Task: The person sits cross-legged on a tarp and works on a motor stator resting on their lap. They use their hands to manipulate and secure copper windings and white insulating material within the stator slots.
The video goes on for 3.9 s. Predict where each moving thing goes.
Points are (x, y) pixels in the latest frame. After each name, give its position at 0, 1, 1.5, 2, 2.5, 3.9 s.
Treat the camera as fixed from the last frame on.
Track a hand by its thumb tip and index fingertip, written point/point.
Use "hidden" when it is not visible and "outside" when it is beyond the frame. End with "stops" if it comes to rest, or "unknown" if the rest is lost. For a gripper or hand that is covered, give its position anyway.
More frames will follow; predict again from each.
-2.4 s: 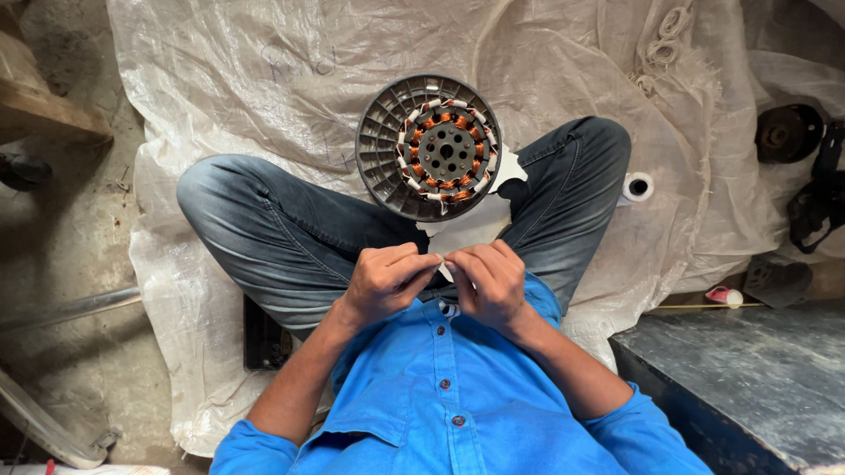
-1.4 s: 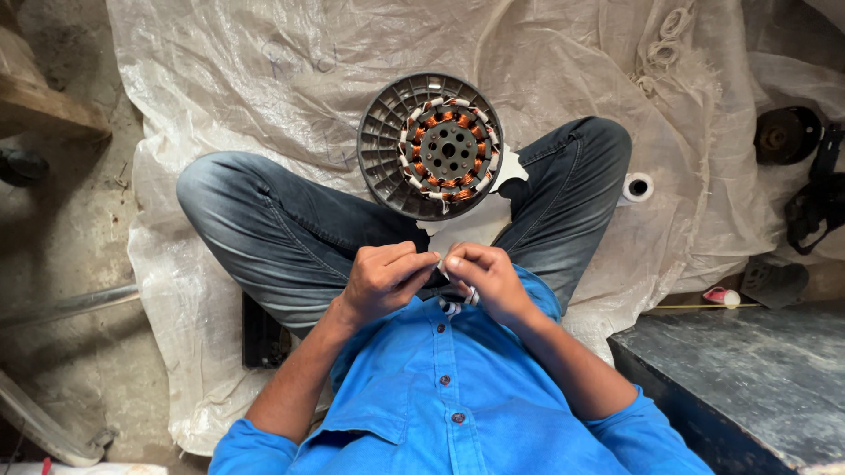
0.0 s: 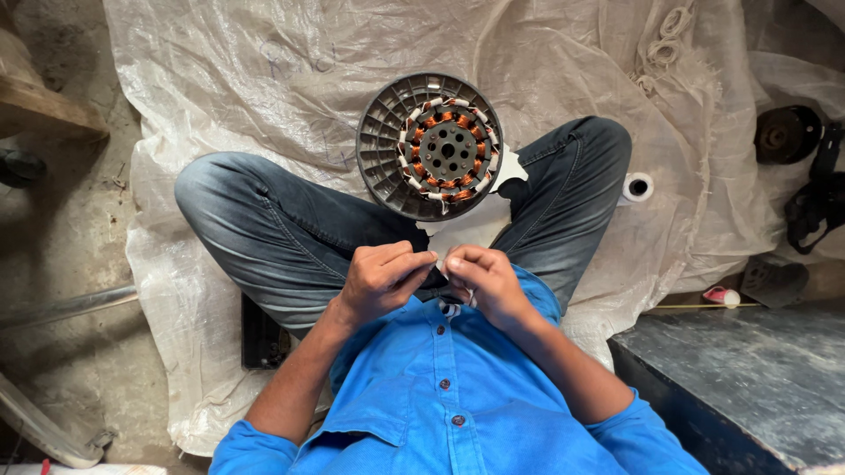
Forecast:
small white insulating paper piece: (441, 264) (440, 261) (439, 262) (442, 261) (443, 265) (451, 227)
left hand: (430, 265)/(432, 256) (426, 262)/(428, 252) (428, 261)/(427, 253) (426, 259)/(427, 251) (429, 261)/(427, 254) (448, 236)/(448, 232)
right hand: (446, 274)/(445, 266) (442, 262)/(453, 254) (446, 256)/(448, 252) (451, 260)/(448, 259) (443, 257)/(449, 250) (448, 244)/(452, 231)

